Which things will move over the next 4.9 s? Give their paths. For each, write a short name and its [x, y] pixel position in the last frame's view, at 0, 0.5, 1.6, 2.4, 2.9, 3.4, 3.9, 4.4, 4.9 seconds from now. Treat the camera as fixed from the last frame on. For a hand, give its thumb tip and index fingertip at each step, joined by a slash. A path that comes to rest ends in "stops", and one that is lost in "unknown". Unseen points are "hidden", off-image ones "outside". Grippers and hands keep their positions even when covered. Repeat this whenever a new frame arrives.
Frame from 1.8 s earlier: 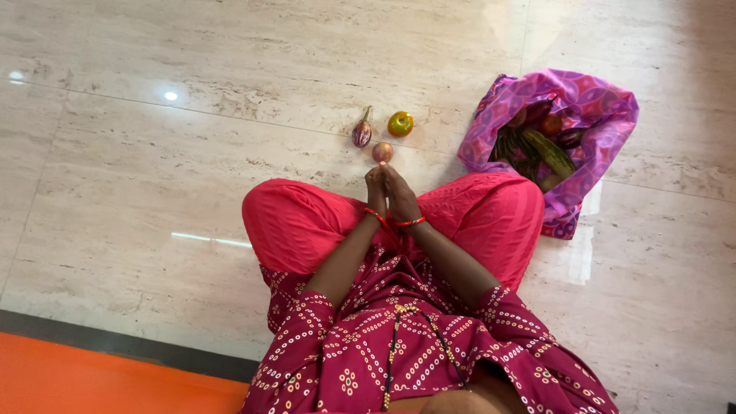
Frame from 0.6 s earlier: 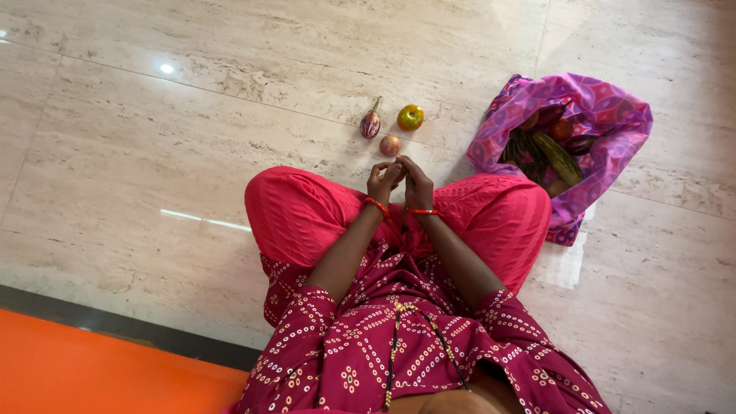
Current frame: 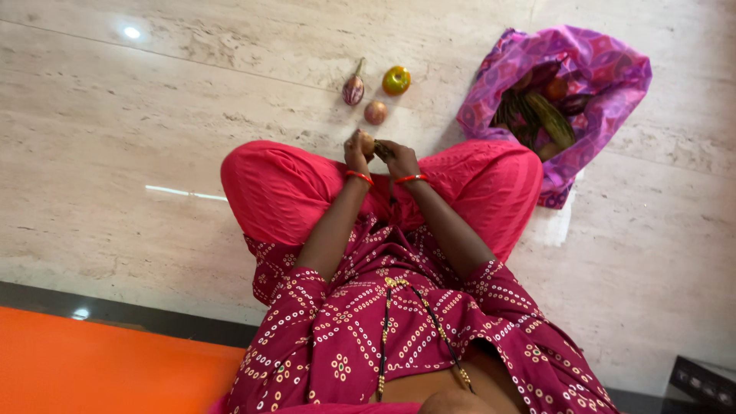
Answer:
brown potato: [366, 143] [339, 87] [323, 65] [289, 61] stops
green striped cucumber: [550, 120] [550, 120] [550, 120] [550, 120] [540, 107] [531, 95] [522, 82] [402, 143] [380, 118]
small dark checked cloth: [383, 151] [501, 125] [488, 132] [458, 22] hidden hidden hidden [401, 132] [392, 143]
left hand: [356, 126]/[358, 131] [356, 95]/[327, 85] [320, 79]/[310, 94] [260, 108]/[247, 95] [393, 144]/[388, 134] [409, 151]/[406, 150] [412, 158]/[410, 150] [400, 179]/[390, 157] [387, 141]/[385, 126]
right hand: [384, 152]/[378, 141] [502, 128]/[510, 105] [492, 140]/[496, 114] outside [492, 33]/[514, 11] [548, 93]/[575, 82] [515, 89]/[548, 83] [410, 132]/[414, 126] [397, 143]/[394, 124]

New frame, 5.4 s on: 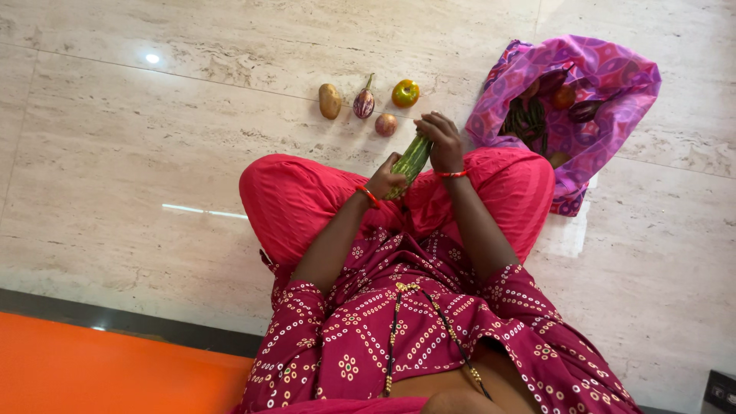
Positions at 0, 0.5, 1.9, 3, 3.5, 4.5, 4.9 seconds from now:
green striped cucumber: [409, 163] [405, 154] [412, 173] [390, 140] [397, 143] [406, 185] [384, 156]
small dark checked cloth: [417, 145] [420, 130] [441, 147] hidden hidden [436, 140] [430, 139]
left hand: [405, 179]/[407, 164] [396, 155]/[405, 161] [397, 173]/[413, 184] [381, 147]/[400, 143] [398, 154]/[397, 152] [403, 168]/[421, 182] [363, 144]/[392, 143]
right hand: [428, 132]/[418, 122] [428, 136]/[420, 113] [446, 125]/[438, 134] [399, 158]/[405, 133] [403, 167]/[414, 141] [429, 134]/[427, 134] [380, 170]/[377, 166]

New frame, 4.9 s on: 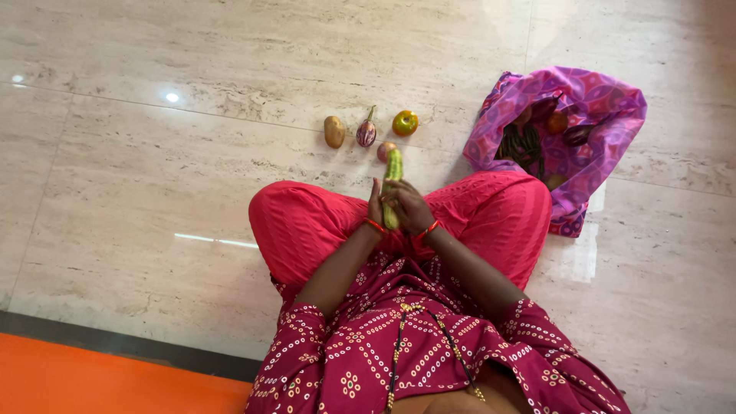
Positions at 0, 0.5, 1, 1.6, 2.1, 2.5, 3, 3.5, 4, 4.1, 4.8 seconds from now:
green striped cucumber: [392, 187] [373, 180] [410, 214] [411, 214] [389, 201] [388, 194] [413, 221] [391, 195] [378, 182] [380, 181] [419, 218]
small dark checked cloth: [436, 171] [430, 170] [423, 170] [427, 180] [411, 218] [404, 218] [433, 194] [413, 203] [407, 213] [405, 212] [436, 185]
left hand: [372, 176]/[399, 175] [358, 179]/[374, 176] [406, 202]/[423, 211] [405, 200]/[417, 204] [381, 189]/[390, 189] [381, 184]/[385, 184] [409, 209]/[422, 208] [378, 181]/[395, 182] [365, 168]/[371, 163] [365, 168]/[375, 166] [415, 200]/[431, 206]
right hand: [388, 200]/[385, 196] [386, 225]/[379, 218] [417, 167]/[411, 162] [422, 178]/[414, 169] [413, 219]/[402, 207] [412, 225]/[401, 214] [428, 190]/[424, 179] [411, 205]/[401, 193] [409, 218]/[400, 208] [408, 215]/[397, 207] [436, 177]/[431, 171]

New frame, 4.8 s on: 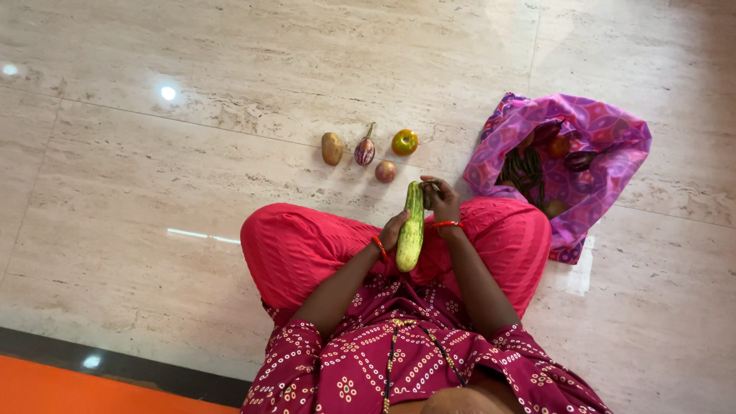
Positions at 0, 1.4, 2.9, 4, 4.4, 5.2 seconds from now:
green striped cucumber: [411, 227] [375, 182] [418, 217] [390, 203] [369, 189] [398, 212]
small dark checked cloth: [428, 194] [412, 198] [445, 185] [402, 207] [392, 198] [423, 193]
left hand: [406, 209]/[423, 215] [384, 186]/[377, 175] [427, 230]/[420, 210] [381, 187]/[399, 190] [353, 180]/[376, 180] [392, 200]/[406, 208]
right hand: [428, 186]/[424, 180] [405, 205]/[401, 194] [439, 178]/[437, 171] [398, 208]/[392, 195] [392, 219]/[382, 211] [427, 191]/[424, 179]

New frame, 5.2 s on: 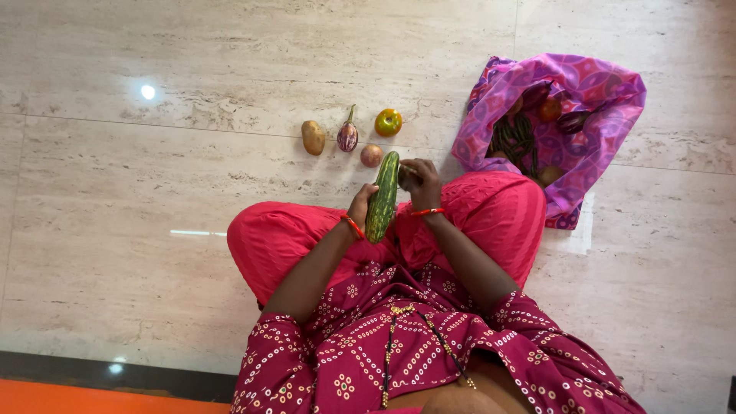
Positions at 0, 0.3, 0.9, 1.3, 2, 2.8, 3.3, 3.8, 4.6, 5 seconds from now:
green striped cucumber: [383, 198] [385, 201] [344, 184] [350, 181] [388, 207] [394, 200] [389, 199] [357, 182] [392, 202] [393, 204]
small dark checked cloth: [406, 176] [406, 172] [371, 196] [375, 190] [405, 182] [417, 160] [414, 165] [373, 213] [403, 188] [416, 177]
left hand: [376, 186]/[391, 193] [383, 185]/[390, 188] [330, 166]/[345, 166] [329, 166]/[350, 166] [380, 184]/[398, 191] [390, 184]/[404, 189] [389, 185]/[396, 187] [343, 165]/[354, 165] [388, 183]/[399, 188] [391, 189]/[405, 198]
right hand: [410, 173]/[406, 161] [408, 169]/[403, 155] [374, 212]/[359, 204] [380, 208]/[367, 206] [409, 181]/[401, 166] [416, 166]/[416, 149] [414, 167]/[414, 152] [383, 224]/[373, 215] [408, 191]/[399, 175] [417, 173]/[413, 159]

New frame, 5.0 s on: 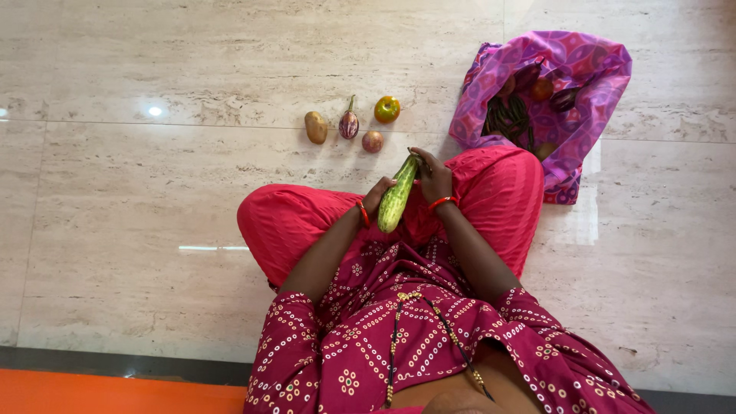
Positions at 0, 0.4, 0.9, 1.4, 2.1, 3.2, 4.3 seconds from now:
green striped cucumber: [397, 195] [393, 191] [397, 190] [393, 191] [350, 168] [393, 188] [372, 176]
left hand: [395, 180]/[409, 190] [389, 179]/[406, 188] [391, 176]/[406, 191] [397, 179]/[403, 183] [337, 156]/[344, 157] [394, 173]/[403, 178] [365, 162]/[366, 160]
right hand: [419, 163]/[414, 149] [424, 157]/[420, 147] [428, 156]/[421, 150] [417, 158]/[417, 142] [384, 201]/[376, 180] [407, 166]/[403, 152] [389, 193]/[380, 175]

